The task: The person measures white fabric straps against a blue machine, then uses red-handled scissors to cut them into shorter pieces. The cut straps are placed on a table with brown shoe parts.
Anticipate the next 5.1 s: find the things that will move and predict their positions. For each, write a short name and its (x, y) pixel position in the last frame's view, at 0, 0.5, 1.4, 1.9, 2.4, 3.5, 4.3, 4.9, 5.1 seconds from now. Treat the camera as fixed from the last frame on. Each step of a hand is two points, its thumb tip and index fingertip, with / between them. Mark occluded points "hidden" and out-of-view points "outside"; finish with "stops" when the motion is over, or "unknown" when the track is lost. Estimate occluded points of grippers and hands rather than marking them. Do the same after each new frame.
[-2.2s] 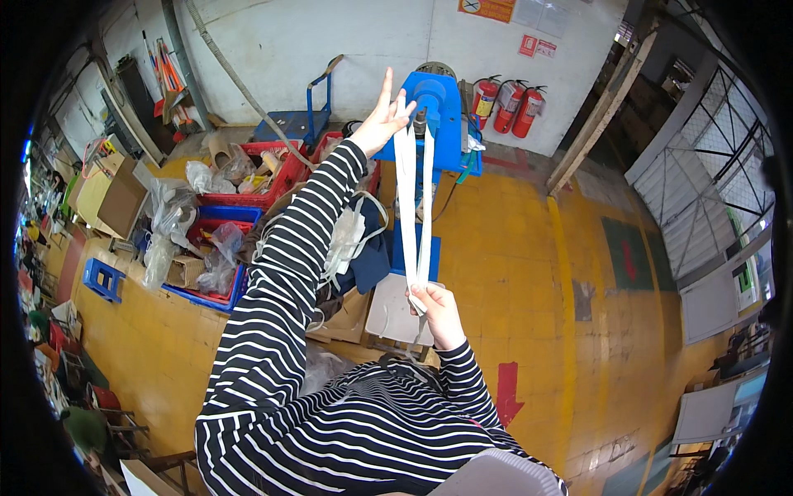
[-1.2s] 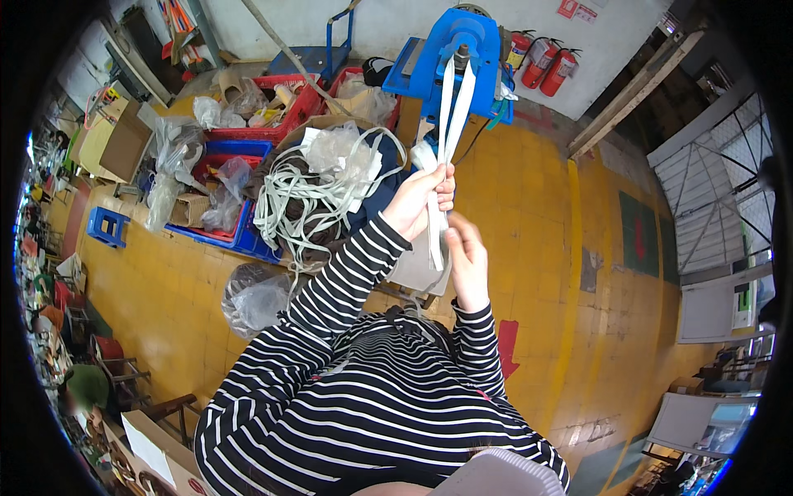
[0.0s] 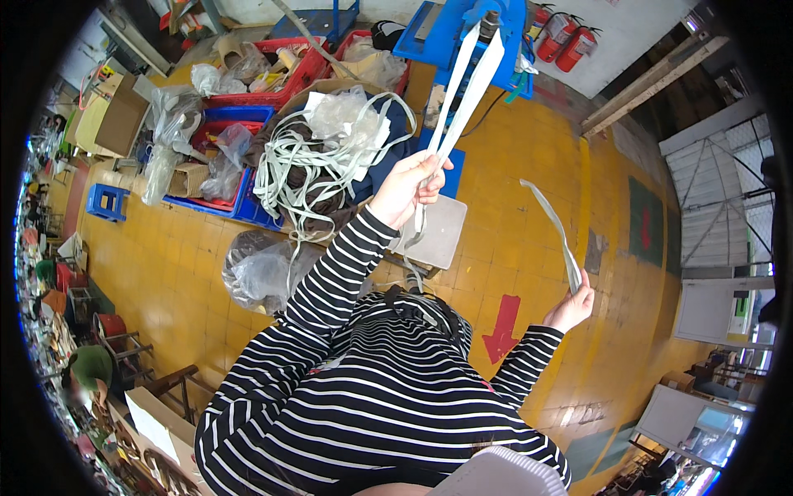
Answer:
long white fabric strap, looped: (465, 93) (467, 102) (467, 121) (459, 119) (475, 125) (469, 115) (464, 141) (459, 137) (456, 132)
left hand: (433, 157)/(447, 170) (441, 166)/(458, 178) (429, 207)/(444, 223) (417, 202)/(424, 220) (430, 209)/(441, 228) (430, 205)/(443, 218) (435, 238)/(446, 248) (425, 238)/(434, 246) (413, 232)/(416, 241)
right hand: (586, 282)/(580, 278) (435, 241)/(437, 218) (449, 245)/(446, 250) (500, 214)/(502, 202) (409, 132)/(397, 137) (427, 219)/(405, 224) (439, 283)/(436, 275) (413, 312)/(421, 318) (471, 327)/(467, 324)

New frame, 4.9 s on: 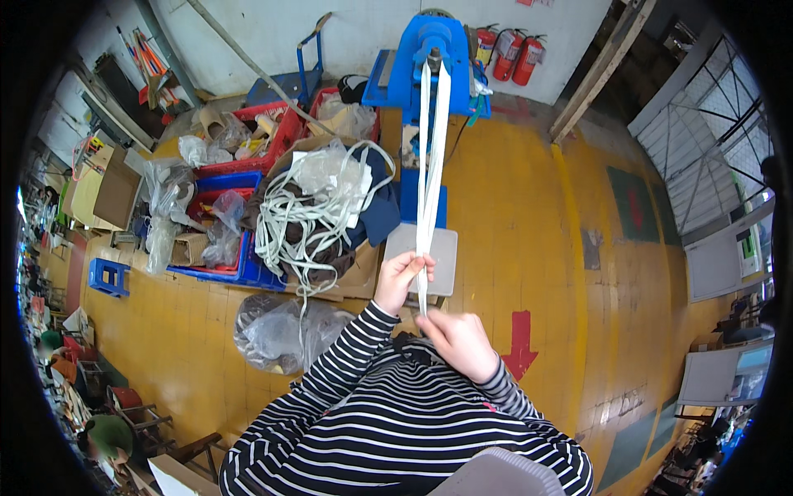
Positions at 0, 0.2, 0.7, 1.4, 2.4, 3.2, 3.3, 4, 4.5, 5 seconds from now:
long white fabric strap, looped: (431, 161) (426, 156) (422, 159) (424, 154) (417, 159) (439, 166) (438, 168) (427, 150) (417, 152) (422, 159)
left hand: (420, 257)/(431, 264) (409, 254)/(413, 263) (398, 255)/(401, 280) (403, 252)/(406, 281) (390, 255)/(399, 281) (437, 264)/(441, 272) (430, 262)/(437, 269) (401, 250)/(414, 273) stops
right hand: (422, 322)/(432, 328) (474, 314)/(472, 316) (415, 61)/(422, 63) (415, 53)/(410, 43) (451, 61)/(456, 67) (455, 364)/(472, 342) (466, 330)/(480, 310) (438, 34)/(438, 32) (386, 27)/(393, 24) (486, 86)/(495, 99)

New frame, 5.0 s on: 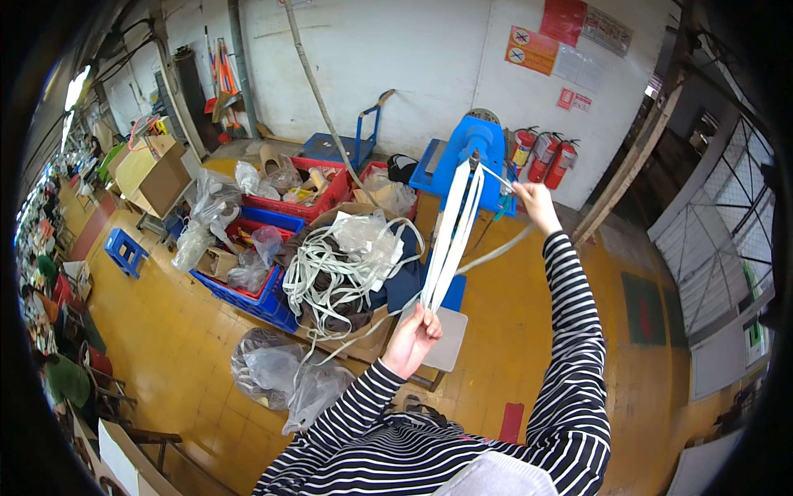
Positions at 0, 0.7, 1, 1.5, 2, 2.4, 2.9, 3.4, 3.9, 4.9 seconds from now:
left hand: (417, 303)/(424, 324) (447, 311)/(459, 325) (420, 308)/(430, 322) (423, 309)/(432, 322) (429, 312)/(443, 324) (447, 319)/(462, 327) (423, 312)/(428, 327) (418, 311)/(427, 326) (436, 318)/(449, 323) (425, 314)/(436, 328)
right hand: (513, 186)/(519, 198) (432, 407)/(440, 402) (507, 222)/(525, 236) (454, 144)/(458, 142) (504, 219)/(511, 224) (454, 370)/(459, 365) (468, 150)/(476, 159) (466, 144)/(477, 153) (482, 314)/(481, 306) (456, 133)/(462, 140)

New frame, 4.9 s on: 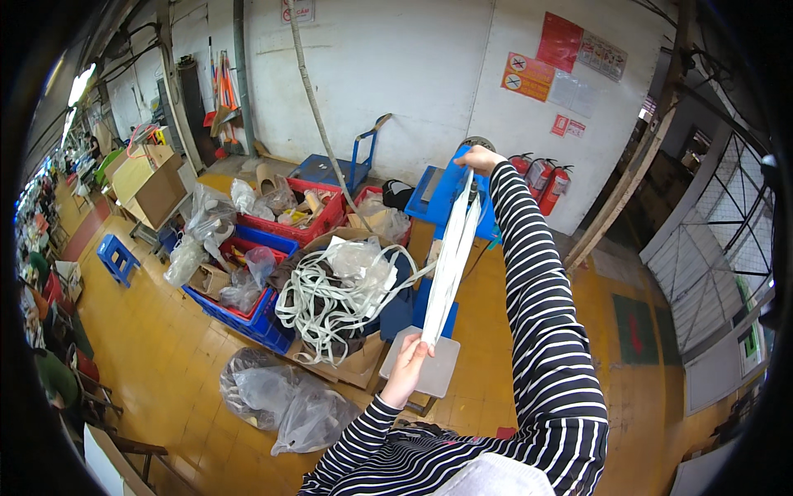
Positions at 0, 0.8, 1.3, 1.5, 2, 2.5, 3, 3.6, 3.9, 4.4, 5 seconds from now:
long white fabric strap, looped: (451, 263) (462, 272) (451, 270) (456, 282) (453, 273) (459, 272) (473, 281) (495, 301) (473, 284) (435, 259) (447, 264)
left hand: (421, 343)/(432, 356) (444, 349)/(458, 353) (439, 346)/(439, 345) (443, 342)/(441, 352) (458, 346)/(456, 346) (447, 349)/(446, 351) (391, 314)/(396, 308) (400, 311)/(398, 322) (384, 310)/(388, 315) (398, 327)/(402, 336) (413, 334)/(417, 347)
right hand: (454, 162)/(459, 169) (477, 374)/(480, 368) (473, 270)/(475, 276) (447, 223)/(452, 236) (608, 418)/(562, 399) (578, 369)/(567, 358) (587, 464)/(565, 423) unknown

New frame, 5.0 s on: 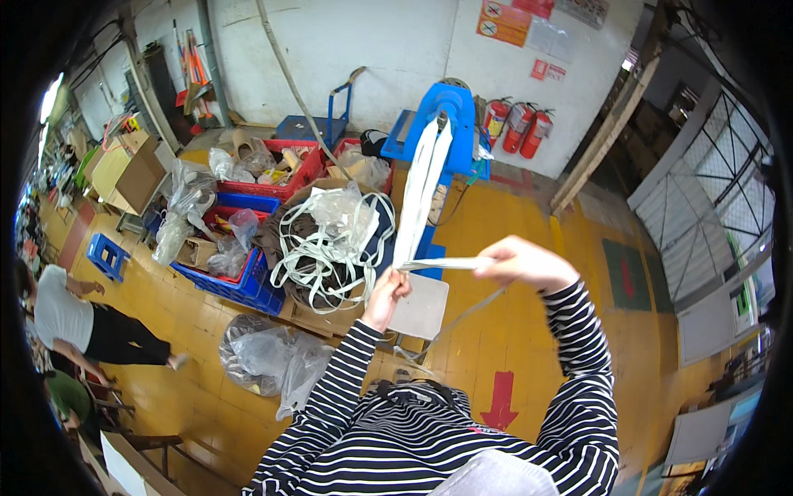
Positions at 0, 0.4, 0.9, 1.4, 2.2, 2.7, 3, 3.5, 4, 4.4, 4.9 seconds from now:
long white fabric strap, looped: (420, 192) (431, 193) (426, 196) (434, 198) (426, 193) (426, 196) (430, 196) (429, 195) (423, 191) (424, 194) (436, 196)
left hand: (394, 268)/(400, 281) (414, 273)/(417, 289) (405, 276)/(411, 290) (417, 279)/(431, 283) (406, 272)/(417, 287) (398, 272)/(416, 274) (400, 271)/(419, 264) (394, 266)/(417, 259) (395, 266)/(410, 276) (394, 269)/(409, 275) (432, 271)/(440, 287)
right hand: (477, 269)/(477, 276) (449, 111)/(451, 114) (430, 120)/(433, 115) (460, 268)/(464, 263) (414, 103)/(427, 104) (453, 111)/(466, 121) (467, 212)/(471, 207) (413, 312)/(413, 300) (428, 109)/(430, 111) (450, 113)/(453, 114) (425, 151)/(454, 152)

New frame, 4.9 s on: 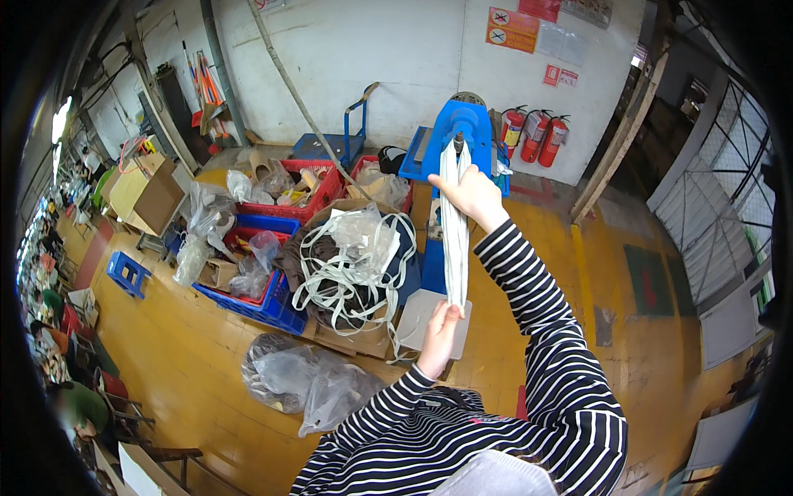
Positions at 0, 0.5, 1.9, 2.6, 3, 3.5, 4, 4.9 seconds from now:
long white fabric strap, looped: (455, 226) (478, 203) outside hidden hidden outside outside outside
left hand: (452, 305)/(460, 319) (449, 312)/(435, 287) outside unknown
right hand: (441, 178)/(472, 176) (481, 149)/(486, 155) outside outside outside outside outside outside

